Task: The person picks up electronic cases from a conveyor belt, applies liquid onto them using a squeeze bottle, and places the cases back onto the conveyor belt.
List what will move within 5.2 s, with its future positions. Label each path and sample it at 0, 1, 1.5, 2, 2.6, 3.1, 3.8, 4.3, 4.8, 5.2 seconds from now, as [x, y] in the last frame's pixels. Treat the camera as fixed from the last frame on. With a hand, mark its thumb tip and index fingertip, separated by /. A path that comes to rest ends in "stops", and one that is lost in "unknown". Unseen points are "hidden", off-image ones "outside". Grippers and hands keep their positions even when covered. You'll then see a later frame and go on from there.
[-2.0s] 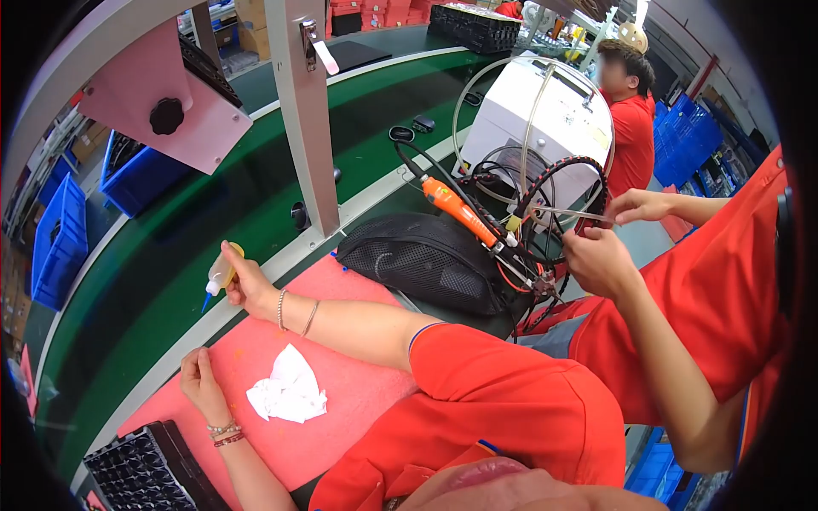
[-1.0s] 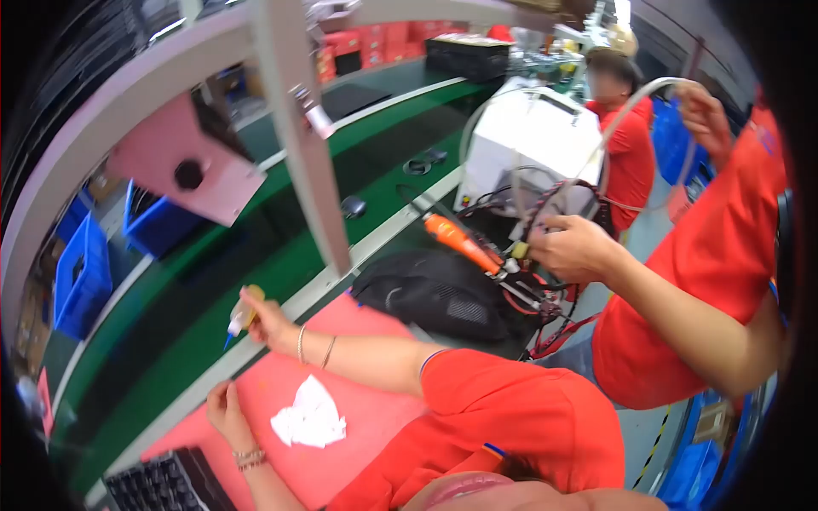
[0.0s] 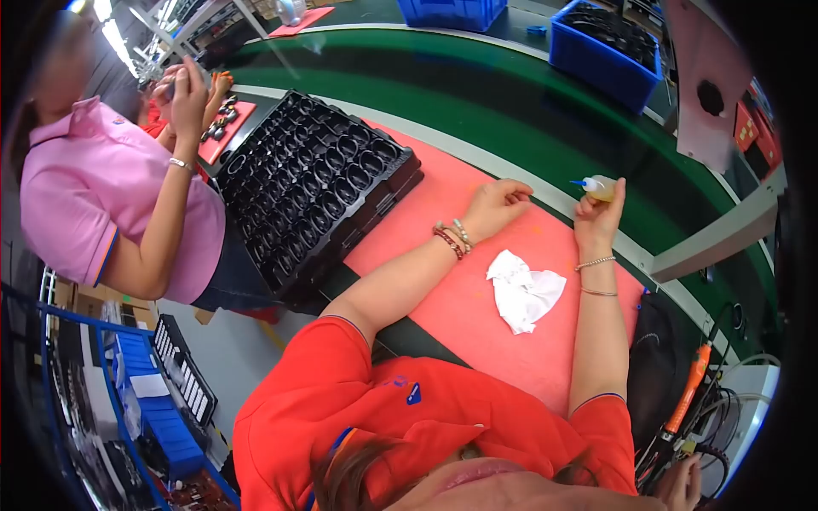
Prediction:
squeeze bottle of yellow liquid with blue nozzle: [599, 188] [607, 189] [605, 189] [608, 191] [607, 189] [608, 190] [610, 191] [611, 191] [652, 212] [641, 209]
left hand: [526, 204]/[528, 191] [528, 204]/[532, 184] [529, 204]/[534, 184] [528, 201]/[532, 184] [527, 201]/[530, 188] [525, 195]/[518, 205] [536, 214]/[522, 225] [533, 205]/[529, 217] unknown
right hand: [624, 179]/[599, 182] [626, 182]/[599, 190] [626, 183]/[598, 190] [628, 184]/[600, 196] [629, 185]/[598, 201] [629, 185]/[599, 191] stops

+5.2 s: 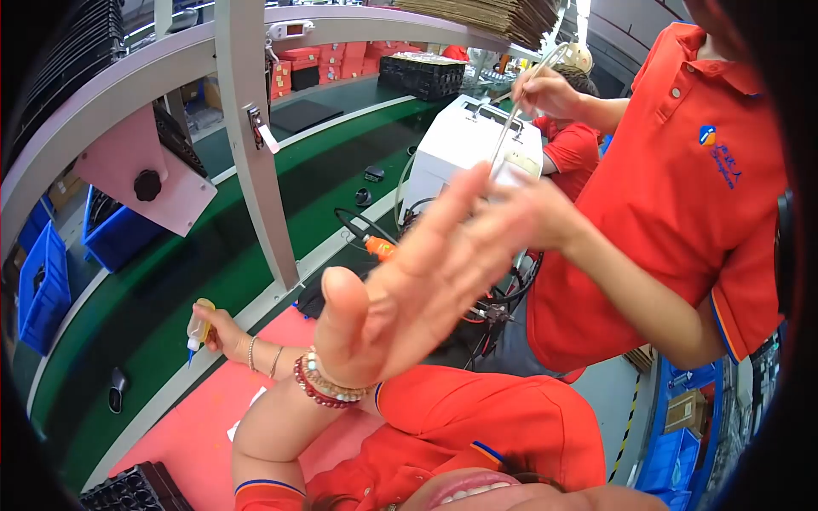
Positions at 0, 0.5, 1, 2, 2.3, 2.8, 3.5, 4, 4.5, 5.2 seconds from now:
squeeze bottle of yellow liquid with blue nozzle: [199, 323] [201, 321] [200, 320] [198, 319] [199, 318] [199, 318] [198, 315] [203, 309] [191, 319] [183, 350]
black oval earbud case shell: [115, 400] [115, 400] [115, 400] [115, 400] [115, 400] [115, 400] [143, 364] [152, 376] [165, 397] [165, 401]
left hand: [312, 270]/[489, 194] [287, 247]/[459, 181] [325, 270]/[403, 282] [172, 401]/[192, 397] [172, 399]/[190, 393] [160, 413]/[171, 402] [145, 358]/[143, 351] [147, 375]/[147, 363] [190, 379]/[169, 365] [190, 377]/[176, 368]
right hand: [501, 224]/[492, 213] [465, 276]/[461, 272] [455, 265]/[454, 263] [200, 297]/[199, 324] [198, 296]/[198, 324] [199, 293]/[196, 316] [200, 290]/[196, 314] [206, 286]/[199, 311] [186, 302]/[190, 315] [172, 350]/[183, 345]

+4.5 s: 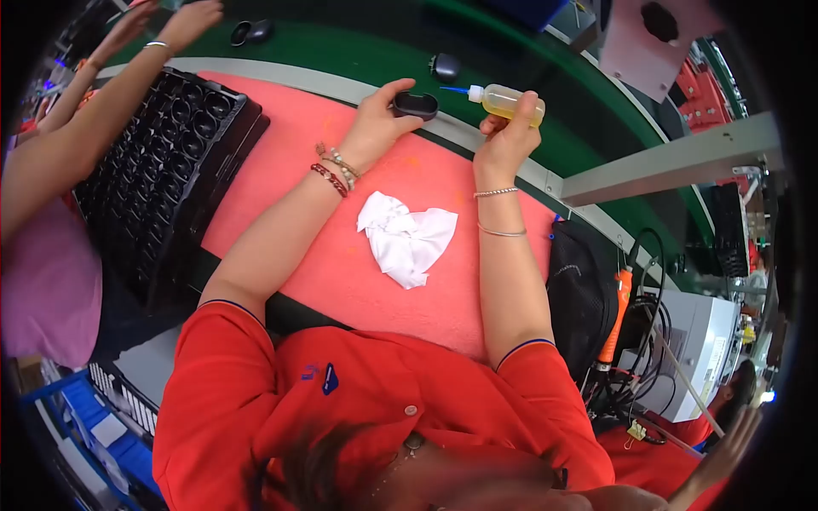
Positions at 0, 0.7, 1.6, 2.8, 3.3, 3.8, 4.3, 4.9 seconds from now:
squeeze bottle of yellow liquid with blue nozzle: [509, 103] [465, 103] [494, 102] [562, 117] [560, 122] [553, 118] [547, 112] [500, 101]
black oval earbud case shell: [414, 106] [417, 109] [423, 108] [439, 89] [551, 132] stops
black oval earbud case shell: [240, 33] [240, 33] [240, 33] [240, 33] [240, 33] [315, 34] [425, 63] [431, 98]
left hand: [419, 120]/[416, 86] [425, 120]/[418, 96] [425, 120]/[418, 95] [448, 99]/[436, 80] [401, 32]/[384, 19] [305, 23]/[299, 23] [396, 57]/[410, 58] [432, 111]/[433, 88]
right hand: [536, 94]/[507, 98] [464, 90]/[465, 99] [499, 87]/[492, 95] [588, 115]/[560, 113] [585, 120]/[556, 119] [579, 115]/[551, 116] [577, 110]/[545, 110] [512, 88]/[499, 96]

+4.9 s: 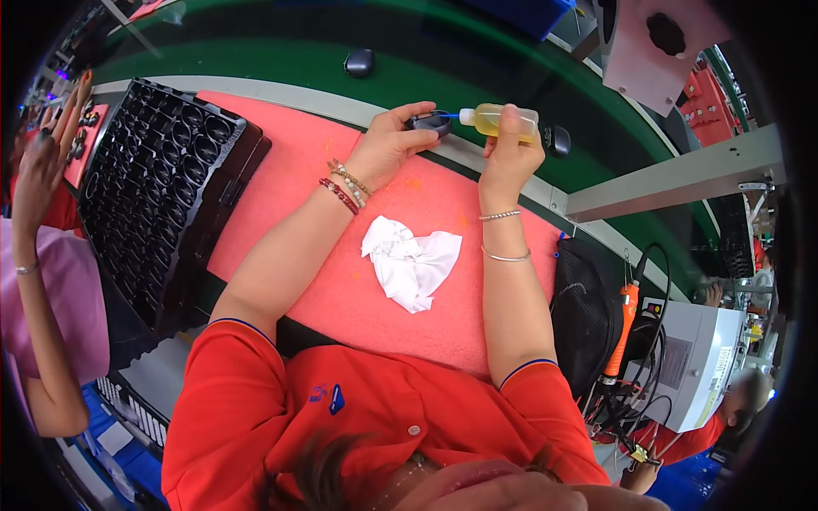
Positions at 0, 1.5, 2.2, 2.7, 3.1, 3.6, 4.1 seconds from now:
squeeze bottle of yellow liquid with blue nozzle: [502, 121] [499, 121] [539, 122] [569, 136] [552, 134] stops
black oval earbud case shell: [431, 124] [433, 128] [422, 114] [402, 78] [502, 114] stops
left hand: [434, 133]/[435, 107] [439, 141]/[437, 110] [429, 124]/[423, 98] [395, 85]/[374, 62] [404, 13]/outside unknown
right hand: [515, 108]/[502, 115] [499, 107]/[499, 114] [546, 109]/[532, 114] [581, 125]/[561, 127] [572, 127]/[543, 131] [572, 130]/[542, 135] [576, 134]/[543, 136]

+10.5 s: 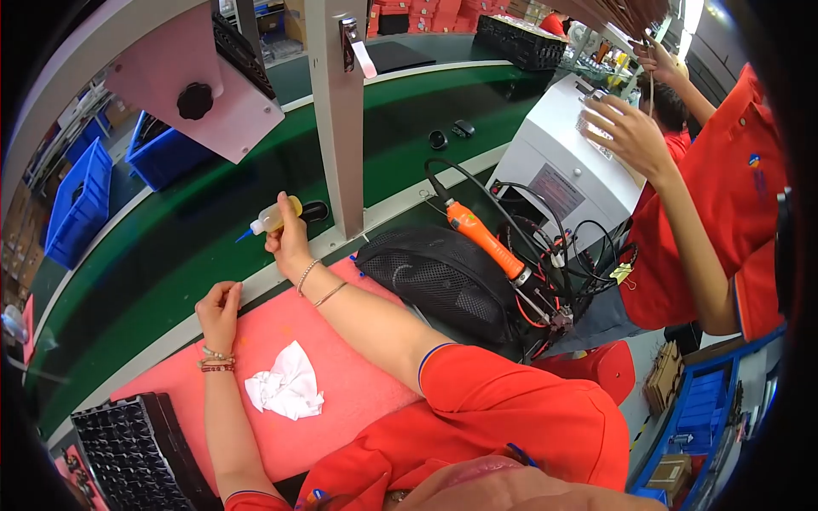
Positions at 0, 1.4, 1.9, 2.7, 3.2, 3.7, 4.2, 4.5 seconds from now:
squeeze bottle of yellow liquid with blue nozzle: [276, 215] [275, 214] [274, 219] [270, 222] [270, 224] [267, 227] [264, 230] [260, 233]
left hand: [235, 285]/[236, 288] [219, 288]/[228, 284] [413, 446]/[447, 386] [451, 419]/[486, 363] [453, 366]/[443, 344] [450, 348]/[448, 343] [477, 339]/[480, 329] [479, 361]/[481, 352]
right hand: [285, 193]/[273, 217] [287, 189]/[269, 211] [283, 193]/[270, 221] [273, 198]/[264, 224] [276, 197]/[267, 218] [273, 197]/[265, 224] [266, 201]/[260, 225] [261, 202]/[256, 228]

